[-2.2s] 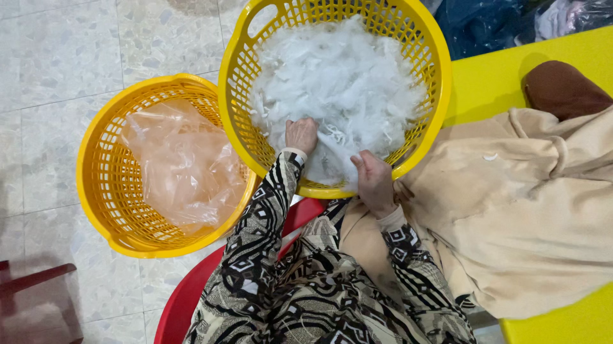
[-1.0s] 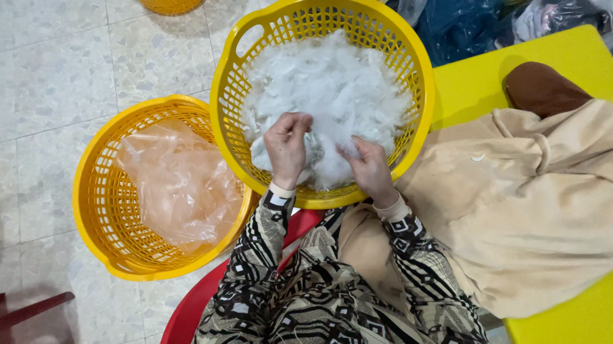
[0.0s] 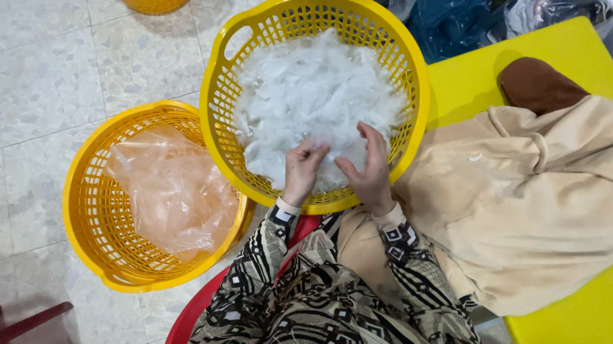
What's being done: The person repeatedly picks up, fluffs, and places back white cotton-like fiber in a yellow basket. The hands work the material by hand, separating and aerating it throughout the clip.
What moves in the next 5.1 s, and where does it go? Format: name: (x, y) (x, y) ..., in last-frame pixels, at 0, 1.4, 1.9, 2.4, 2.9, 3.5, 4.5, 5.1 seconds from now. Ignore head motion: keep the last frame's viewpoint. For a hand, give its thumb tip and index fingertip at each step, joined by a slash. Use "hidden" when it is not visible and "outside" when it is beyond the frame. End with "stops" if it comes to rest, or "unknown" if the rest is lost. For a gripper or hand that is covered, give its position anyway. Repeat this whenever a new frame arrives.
white cotton-like fiber: (319, 108) (320, 108) (322, 113) (325, 113) (317, 112) (321, 108) (324, 107) (325, 121)
left hand: (325, 148)/(327, 146) (346, 167)/(343, 155) (306, 174)/(315, 166) (299, 152)/(301, 153) (219, 117)/(223, 115) (272, 151)/(264, 141) (300, 182)/(311, 168) (269, 199)/(271, 197)
right hand: (343, 162)/(362, 133) (345, 153)/(346, 147) (491, 95)/(477, 105) (350, 137)/(354, 123) (365, 150)/(362, 144) (355, 141)/(367, 112) (374, 114)/(367, 107) (418, 95)/(417, 91)

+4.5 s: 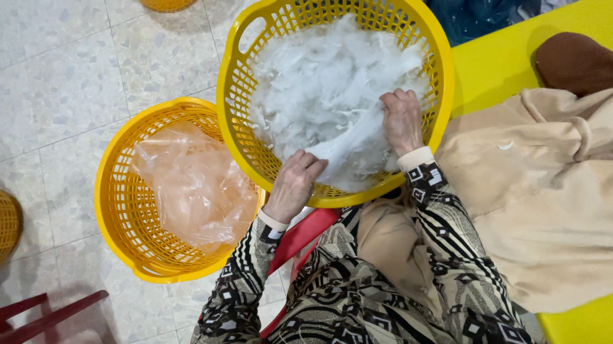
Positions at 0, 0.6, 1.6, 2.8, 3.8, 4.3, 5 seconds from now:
white cotton-like fiber: (337, 101) (338, 116) (338, 100) (336, 104) (347, 111) (338, 108) (340, 107)
left hand: (313, 178)/(324, 164) (283, 195)/(284, 193) (293, 126)/(278, 91) (285, 135)/(284, 134) (246, 152)/(247, 147) (216, 146)/(217, 145) (348, 145)/(329, 115)
right hand: (391, 108)/(383, 100) (438, 87)/(436, 83) (419, 109)/(427, 88) (377, 142)/(376, 137) (477, 84)/(473, 82) (497, 84)/(493, 83) (380, 121)/(370, 104)

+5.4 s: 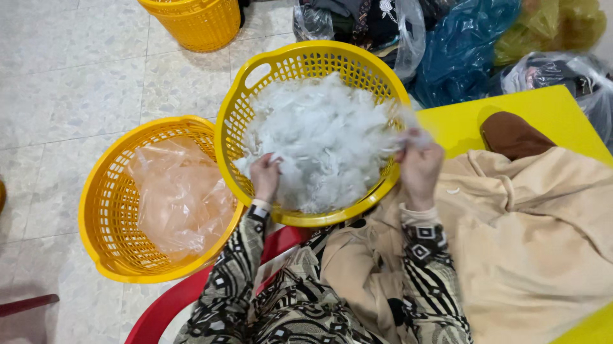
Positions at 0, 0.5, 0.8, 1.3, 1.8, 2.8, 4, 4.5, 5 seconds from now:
white cotton-like fiber: (321, 141) (315, 138) (314, 136) (318, 140) (320, 139) (308, 144) (320, 145) (322, 144) (328, 144)
left hand: (281, 161)/(282, 156) (302, 168)/(307, 162) (306, 156)/(306, 148) (250, 124)/(251, 126) (310, 168)/(311, 171) (316, 144)/(316, 134) (281, 192)/(278, 194) (291, 194)/(283, 206) (282, 152)/(277, 151)
right hand: (413, 132)/(398, 142) (326, 164)/(330, 154) (324, 172)/(325, 174) (356, 168)/(354, 158) (331, 171)/(330, 165) (367, 162)/(374, 150) (365, 167)/(360, 145) (326, 186)/(332, 182) (321, 195)/(328, 200)

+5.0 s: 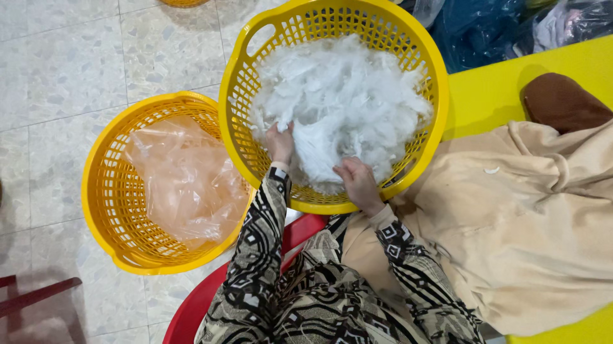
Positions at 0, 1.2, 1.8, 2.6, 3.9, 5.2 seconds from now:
left hand: (289, 122)/(283, 121) (275, 140)/(255, 109) (330, 143)/(330, 139) (332, 163)/(332, 163) (298, 138)/(326, 153) (341, 162)/(344, 154)
right hand: (335, 168)/(343, 173) (453, 121)/(454, 112) (369, 154)/(391, 119) (368, 145)/(370, 130) (380, 154)/(394, 140) (354, 147)/(359, 132)

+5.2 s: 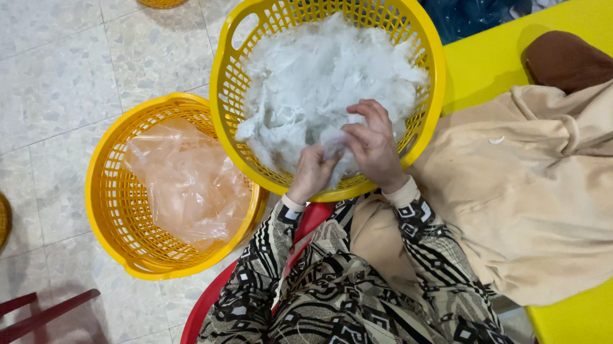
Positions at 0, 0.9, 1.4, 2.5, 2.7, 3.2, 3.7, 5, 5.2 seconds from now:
white cotton-like fiber: (331, 96) (341, 99) (340, 103) (339, 105) (334, 104) (340, 104) (335, 102) (335, 101) (337, 107)
left hand: (338, 155)/(341, 147) (334, 178)/(331, 161) (287, 105)/(294, 100) (309, 136)/(312, 135) (235, 113)/(241, 115) (315, 126)/(307, 109) (337, 147)/(337, 143) (251, 122)/(247, 124) (220, 98)/(225, 98)
right hand: (347, 139)/(349, 123) (481, 50)/(483, 48) (408, 113)/(408, 115) (337, 159)/(347, 159) (361, 158)/(363, 154) (365, 150)/(376, 137) (347, 150)/(357, 142) (335, 155)/(343, 157) (355, 151)/(369, 154)

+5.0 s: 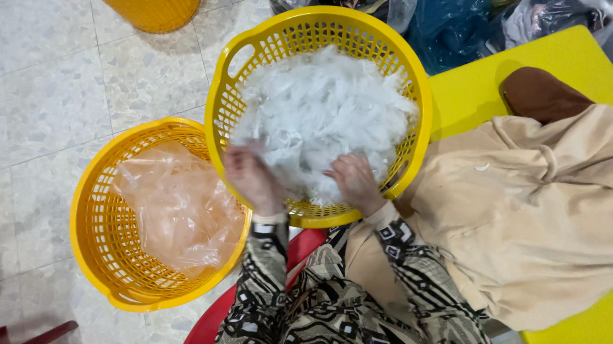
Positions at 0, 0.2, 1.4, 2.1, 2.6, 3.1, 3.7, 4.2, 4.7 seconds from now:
left hand: (242, 141)/(239, 143) (213, 118)/(217, 119) (314, 152)/(318, 154) (291, 148)/(283, 151) (337, 174)/(345, 172) (320, 152)/(285, 130) (305, 150)/(311, 138) (342, 166)/(312, 126) (326, 147)/(327, 142)
right hand: (325, 172)/(333, 173) (345, 168)/(358, 170) (340, 171)/(340, 170) (414, 146)/(407, 146) (368, 146)/(368, 147) (380, 135)/(369, 122) (342, 157)/(348, 163) (340, 165)/(344, 163) (322, 175)/(321, 156)

